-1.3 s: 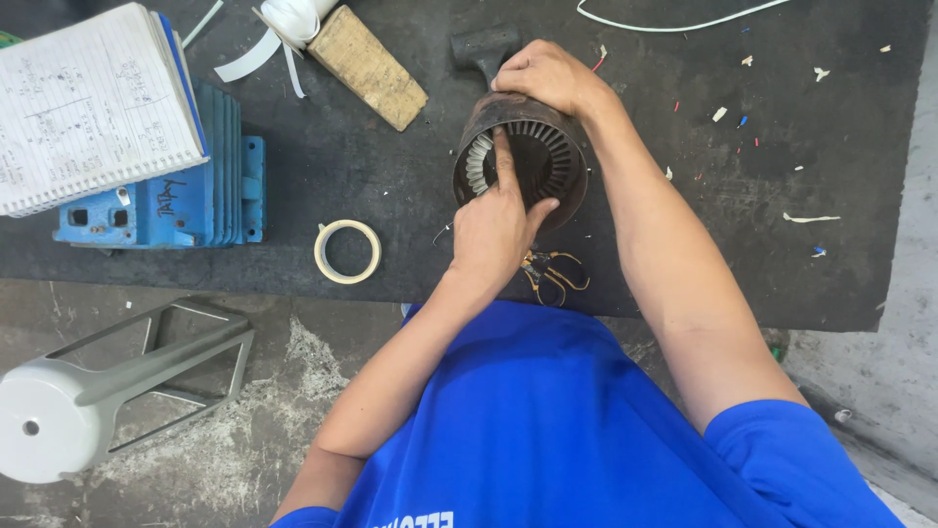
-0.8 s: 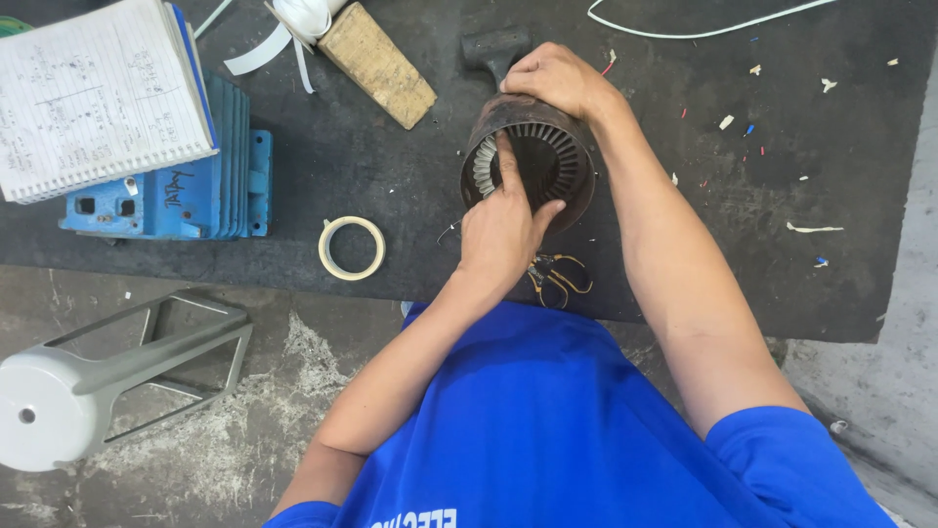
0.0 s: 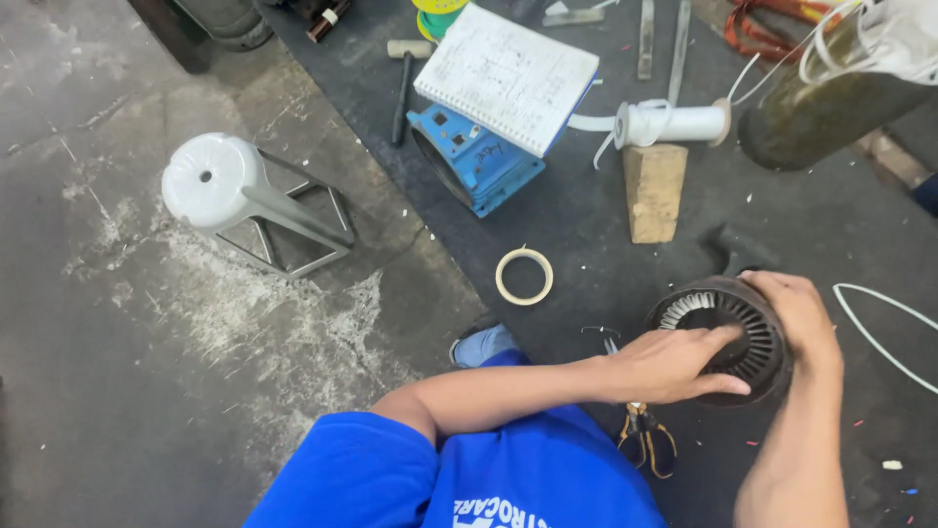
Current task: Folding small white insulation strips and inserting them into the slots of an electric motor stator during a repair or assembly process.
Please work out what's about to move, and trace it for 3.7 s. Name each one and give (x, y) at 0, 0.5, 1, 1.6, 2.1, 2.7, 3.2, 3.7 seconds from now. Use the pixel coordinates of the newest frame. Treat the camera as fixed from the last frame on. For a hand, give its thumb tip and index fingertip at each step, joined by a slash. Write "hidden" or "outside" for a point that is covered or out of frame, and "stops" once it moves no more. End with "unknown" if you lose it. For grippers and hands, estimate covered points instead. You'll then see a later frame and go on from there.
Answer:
dark cylindrical motor stator: (721, 339) (651, 298) (655, 302) (680, 274) stops
left hand: (745, 388)/(738, 337) (659, 311)/(616, 287) (614, 317)/(592, 287) (498, 453)/(489, 427) outside (390, 478)/(393, 481) (367, 478)/(371, 478) outside
right hand: (747, 274)/(735, 287) (695, 268)/(716, 286) (715, 331)/(749, 323) (650, 384)/(704, 365) (672, 352)/(707, 346) (502, 392)/(504, 360) (534, 349)/(535, 333) (332, 452)/(328, 438)

